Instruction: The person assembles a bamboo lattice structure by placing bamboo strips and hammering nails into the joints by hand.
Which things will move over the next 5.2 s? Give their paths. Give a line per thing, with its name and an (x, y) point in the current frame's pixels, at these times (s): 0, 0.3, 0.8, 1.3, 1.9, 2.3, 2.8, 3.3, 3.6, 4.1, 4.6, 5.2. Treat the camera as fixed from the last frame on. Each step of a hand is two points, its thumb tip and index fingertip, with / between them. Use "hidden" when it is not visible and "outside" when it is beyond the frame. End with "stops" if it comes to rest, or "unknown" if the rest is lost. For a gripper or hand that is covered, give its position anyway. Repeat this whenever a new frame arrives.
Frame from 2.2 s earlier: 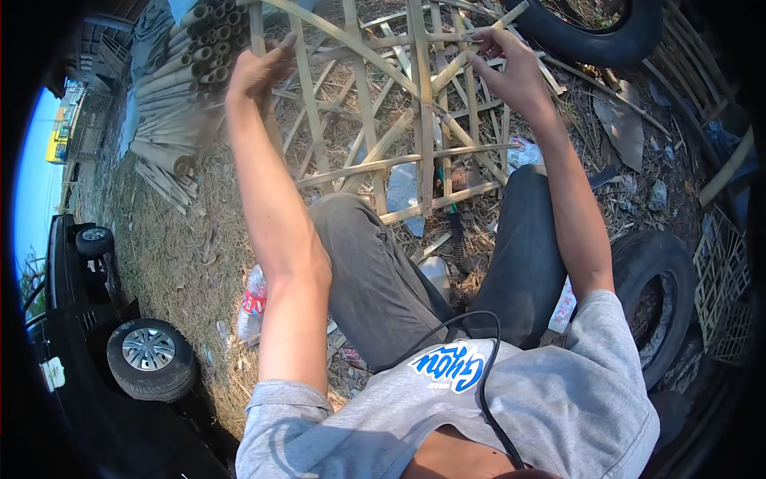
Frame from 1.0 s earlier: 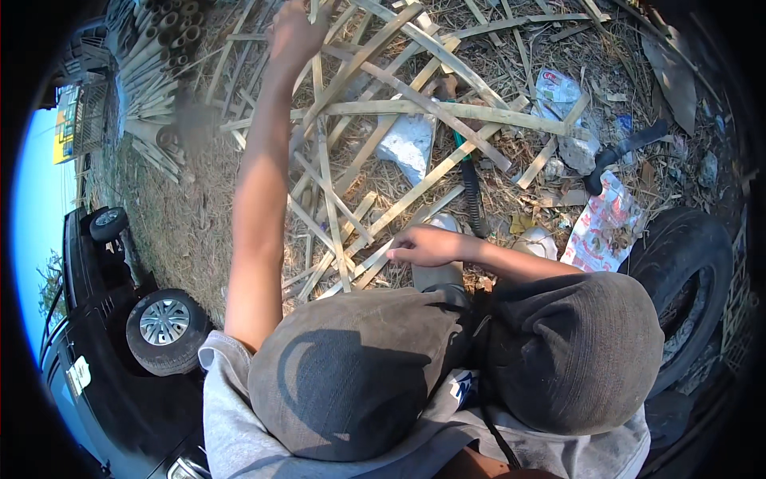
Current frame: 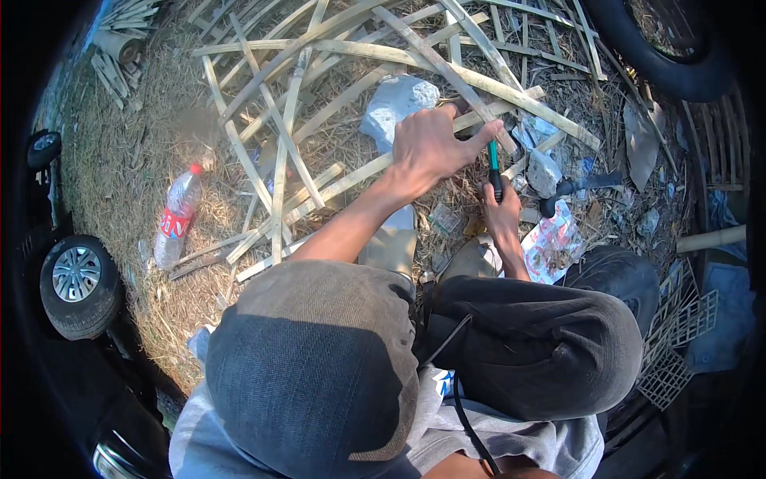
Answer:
woven bamboo lattice panel: (305, 47) (305, 47) (305, 47) (305, 47) (305, 47) (305, 47) (287, 24) (310, 49) (299, 53) (302, 49) (307, 53) (300, 48)
claw hammer with green and black handle: (494, 168) (589, 224) (666, 336) (483, 239) (479, 215) (457, 207) (491, 231) (479, 222) (474, 217) (484, 214) (471, 194) (483, 195)
left hand: (499, 138)/(452, 136) (466, 104)/(439, 109) (447, 101)/(431, 70) (442, 98)/(408, 65) (440, 95)/(396, 69) (430, 101)/(388, 75) (356, 7)/(315, 7) outside/(317, 4) outside outside outside outside
right hand: (486, 183)/(492, 183) (575, 247)/(568, 258) (712, 332)/(688, 332) (512, 202)/(496, 219) (499, 182)/(495, 201) (476, 172)/(474, 188) (511, 207)/(501, 217) (495, 209)/(486, 222) (492, 206)/(481, 220) (500, 210)/(489, 220) (496, 185)/(484, 202) (512, 180)/(496, 201)

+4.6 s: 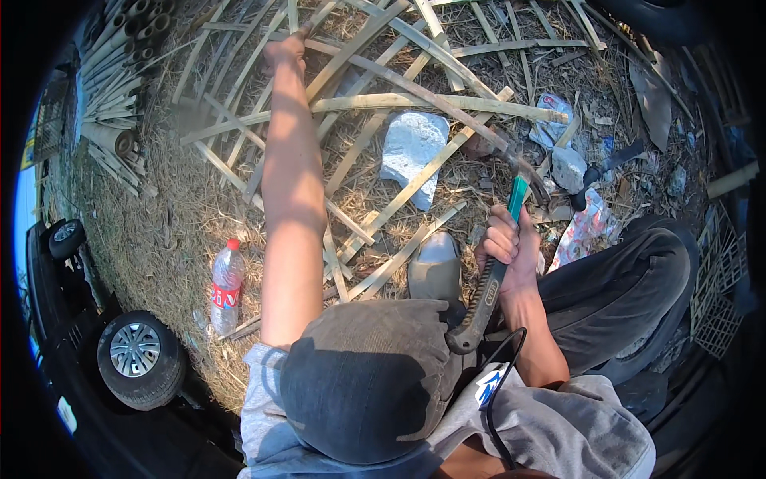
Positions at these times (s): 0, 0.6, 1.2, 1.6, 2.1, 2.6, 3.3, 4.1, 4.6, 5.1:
woven bamboo lattice panel: (299, 110) (291, 106) (306, 106) (311, 104) (300, 111) (306, 116) (336, 130) (311, 132) (312, 122) (312, 121)
claw hammer with green and black handle: (503, 239) (516, 240) (515, 237) (497, 238) (522, 244) (524, 255) (525, 250) (541, 264) (538, 321) (541, 314)
left hand: (311, 21)/(289, 37) (302, 22)/(282, 37) (306, 29)/(286, 44) (306, 29)/(288, 46) (268, 33)/(260, 60) (297, 20)/(278, 49) (296, 52)/(270, 38) (289, 52)/(280, 52) (302, 45)/(292, 47) (300, 44)/(293, 39)
right hand: (524, 201)/(516, 225) (539, 197)/(527, 224) (536, 200)/(523, 224) (507, 204)/(505, 232) (539, 210)/(525, 235) (541, 212)/(530, 238) (538, 215)/(531, 242) (565, 230)/(555, 252) (561, 280)/(554, 304) (560, 272)/(554, 301)

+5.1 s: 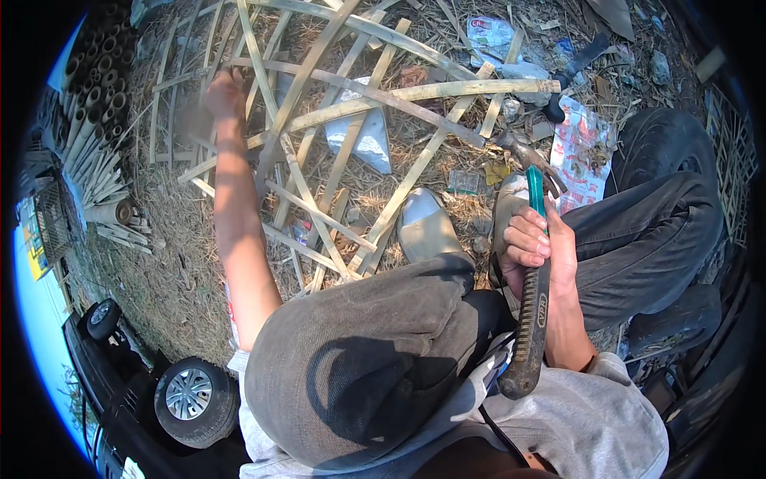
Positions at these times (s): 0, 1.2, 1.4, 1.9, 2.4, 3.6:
claw hammer with green and black handle: (537, 245) (519, 226) (527, 249) (525, 237) (525, 231) (519, 227)
left hand: (239, 68)/(232, 66) (286, 73)/(254, 90) stops
right hand: (548, 193)/(546, 226) (518, 196)/(531, 214) (523, 208)/(534, 233) (525, 193)/(531, 218) (524, 194)/(529, 215) (517, 175)/(521, 206)

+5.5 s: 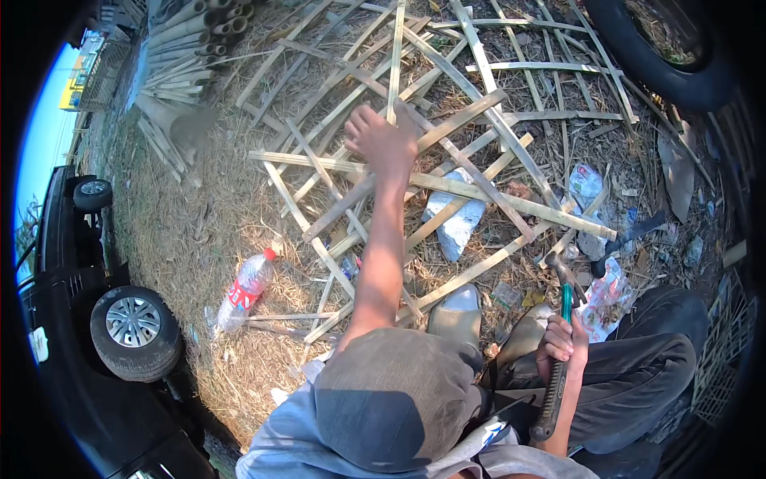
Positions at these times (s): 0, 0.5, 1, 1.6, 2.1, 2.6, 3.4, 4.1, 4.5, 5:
woven bamboo lattice panel: (389, 171) (384, 174) (385, 175) (373, 172) (375, 172) (378, 174) (380, 176) (406, 181) (437, 219) (466, 258)
claw hammer with green and black handle: (563, 335) (545, 336) (543, 334) (542, 338) (551, 335) (549, 338) (543, 311) (580, 191) (480, 74) (580, 155)
left hand: (395, 104)/(363, 109) (368, 70)/(357, 84) (366, 68)/(357, 82) (367, 68)/(357, 85) (368, 71)/(364, 86) (364, 68)/(355, 79) (350, 75)/(344, 66) (376, 44)/(366, 38) (415, 41)/(399, 22) outside
right hand: (573, 310)/(568, 328) (556, 312)/(552, 329) (555, 302)/(551, 324) (557, 301)/(551, 327) (565, 305)/(559, 332) (567, 307)/(555, 330) (554, 286)/(542, 309) (565, 155)/(569, 190) (457, 34)/(470, 74) (576, 128)/(575, 150)

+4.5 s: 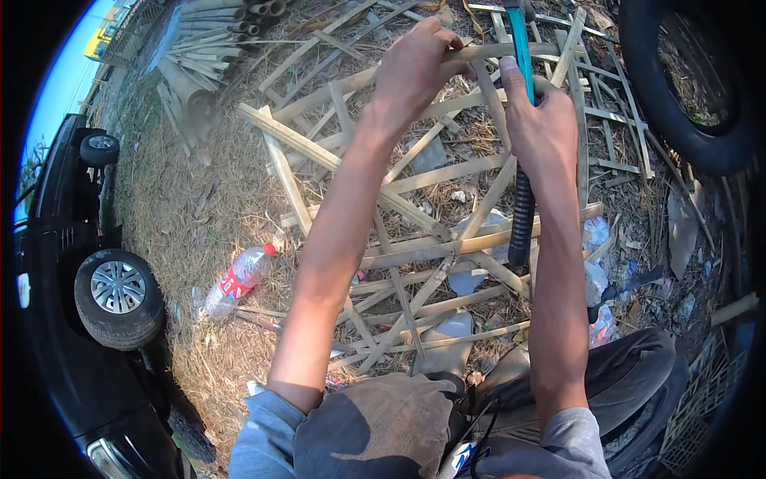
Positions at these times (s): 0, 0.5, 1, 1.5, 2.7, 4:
woven bamboo lattice panel: (452, 245) (480, 293) (469, 294) (476, 289) (488, 301) (482, 291)
claw hammer with green and black handle: (527, 114) (606, 213) (575, 250) (597, 262) (622, 273) (553, 289)
left hand: (465, 64)/(453, 41) (531, 35)/(502, 24) (560, 4)/(509, 25) (551, 0)/(502, 17) (569, 132)/(526, 49) (552, 94)/(522, 48)
right hand: (515, 69)/(515, 110) (609, 188)/(602, 206) (593, 212)/(573, 229) (616, 196)/(585, 230) (630, 236)/(601, 267) (538, 275)/(543, 290)

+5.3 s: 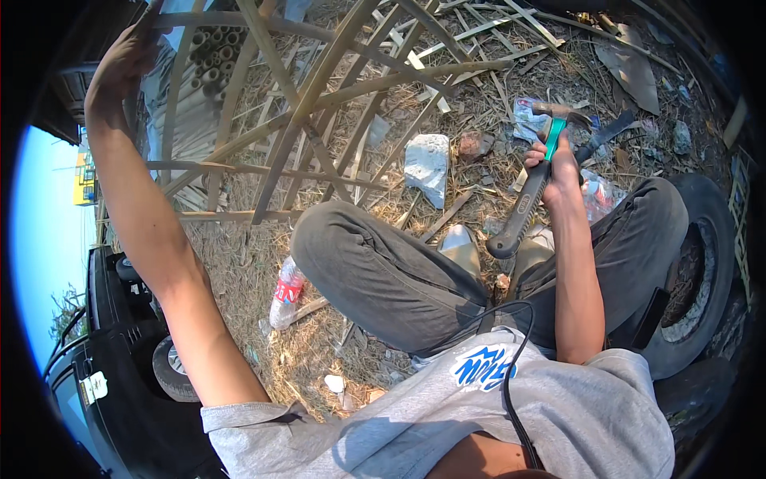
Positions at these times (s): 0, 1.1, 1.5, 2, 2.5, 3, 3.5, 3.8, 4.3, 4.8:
woven bamboo lattice panel: (302, 116) (314, 117) (298, 129) (294, 129) (287, 132) (290, 136) (302, 114) (304, 110) (331, 105) (326, 102)
claw hammer with green and black handle: (541, 170) (482, 165) (488, 163) (496, 161) (496, 157) (493, 150) (499, 151) (508, 157) (502, 162) (520, 158)
left hand: (160, 8)/(169, 27) (162, 11)/(174, 37) (132, 42)/(147, 61) (130, 56)/(143, 73) (119, 72)/(135, 91) (117, 75)/(143, 93) (132, 32)/(166, 51) (121, 27)/(175, 50) (186, 13)/(188, 7) (185, 14)/(184, 11)
right hand: (558, 129)/(540, 136) (478, 131)/(474, 139) (479, 129)/(479, 141) (483, 123)/(486, 137) (481, 121)/(483, 133) (483, 110)/(482, 125) (494, 116)/(493, 130) (503, 132)/(501, 140) (506, 128)/(501, 138) (525, 112)/(514, 137)

